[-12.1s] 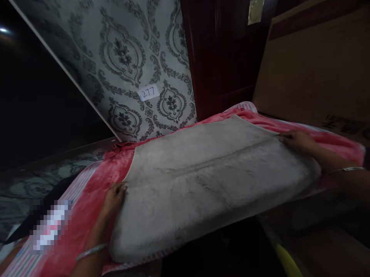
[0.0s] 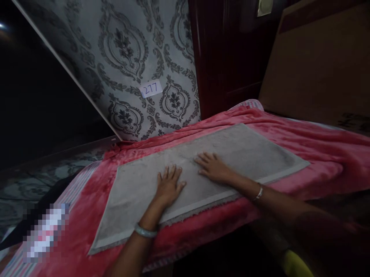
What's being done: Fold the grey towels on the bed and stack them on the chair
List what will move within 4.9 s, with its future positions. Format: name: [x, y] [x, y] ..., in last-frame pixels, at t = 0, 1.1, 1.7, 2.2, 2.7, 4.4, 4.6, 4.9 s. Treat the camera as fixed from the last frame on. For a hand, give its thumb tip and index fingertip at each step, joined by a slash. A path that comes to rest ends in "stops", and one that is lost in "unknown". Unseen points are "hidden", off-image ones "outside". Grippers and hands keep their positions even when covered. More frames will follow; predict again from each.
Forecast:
left hand: [178, 181]/[176, 168] [154, 185]/[152, 174] [197, 166]/[194, 155] [165, 173]/[161, 165] [137, 198]/[134, 190] unknown
right hand: [200, 168]/[196, 158] [233, 155]/[229, 146] [201, 166]/[196, 157] [204, 167]/[200, 157] [208, 179]/[202, 168] [257, 175]/[249, 165] [253, 154]/[249, 146] [247, 152]/[248, 143]

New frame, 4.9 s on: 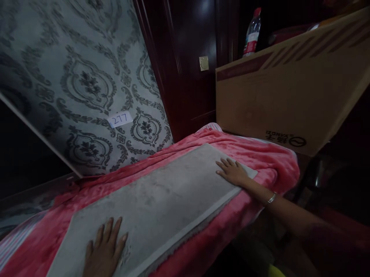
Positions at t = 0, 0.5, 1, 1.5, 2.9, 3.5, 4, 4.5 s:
grey towel: [162, 202] [162, 202] [162, 202] [162, 202] [177, 205] [173, 210] [196, 198] [202, 192]
left hand: [123, 236]/[119, 220] [124, 204]/[123, 195] [85, 216]/[82, 213] [93, 210]/[91, 206] [68, 256]/[71, 256] [62, 251]/[76, 237] [167, 192]/[170, 182] [181, 186]/[179, 175]
right hand: [216, 171]/[216, 163] [194, 158]/[193, 152] [202, 153]/[204, 149] [196, 154]/[195, 148] [201, 174]/[199, 167] [192, 190]/[188, 181] stops

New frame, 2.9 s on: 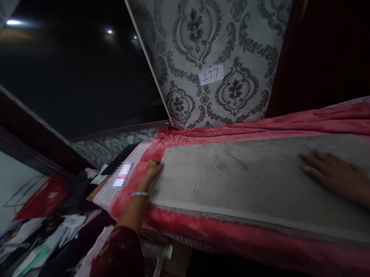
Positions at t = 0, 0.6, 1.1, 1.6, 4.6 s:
grey towel: [254, 181] [301, 214] hidden outside [350, 203]
left hand: [163, 164]/[164, 165] [165, 161]/[169, 157] [249, 164]/[254, 155] [269, 166]/[265, 152] [212, 166]/[203, 154]
right hand: [304, 166]/[301, 156] [278, 176]/[272, 164] [277, 175]/[271, 162] [277, 173]/[272, 161] [287, 182]/[285, 165]

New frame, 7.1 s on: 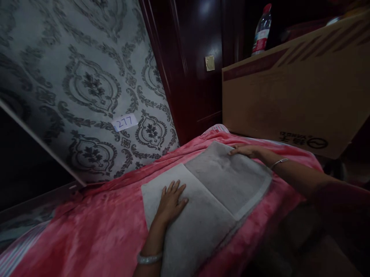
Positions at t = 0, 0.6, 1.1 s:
grey towel: [202, 196] [181, 223] [178, 229]
left hand: [185, 201]/[185, 186] [155, 184]/[161, 181] [161, 192]/[158, 179]
right hand: [229, 154]/[224, 152] [169, 214]/[159, 201] [196, 201]/[186, 192]

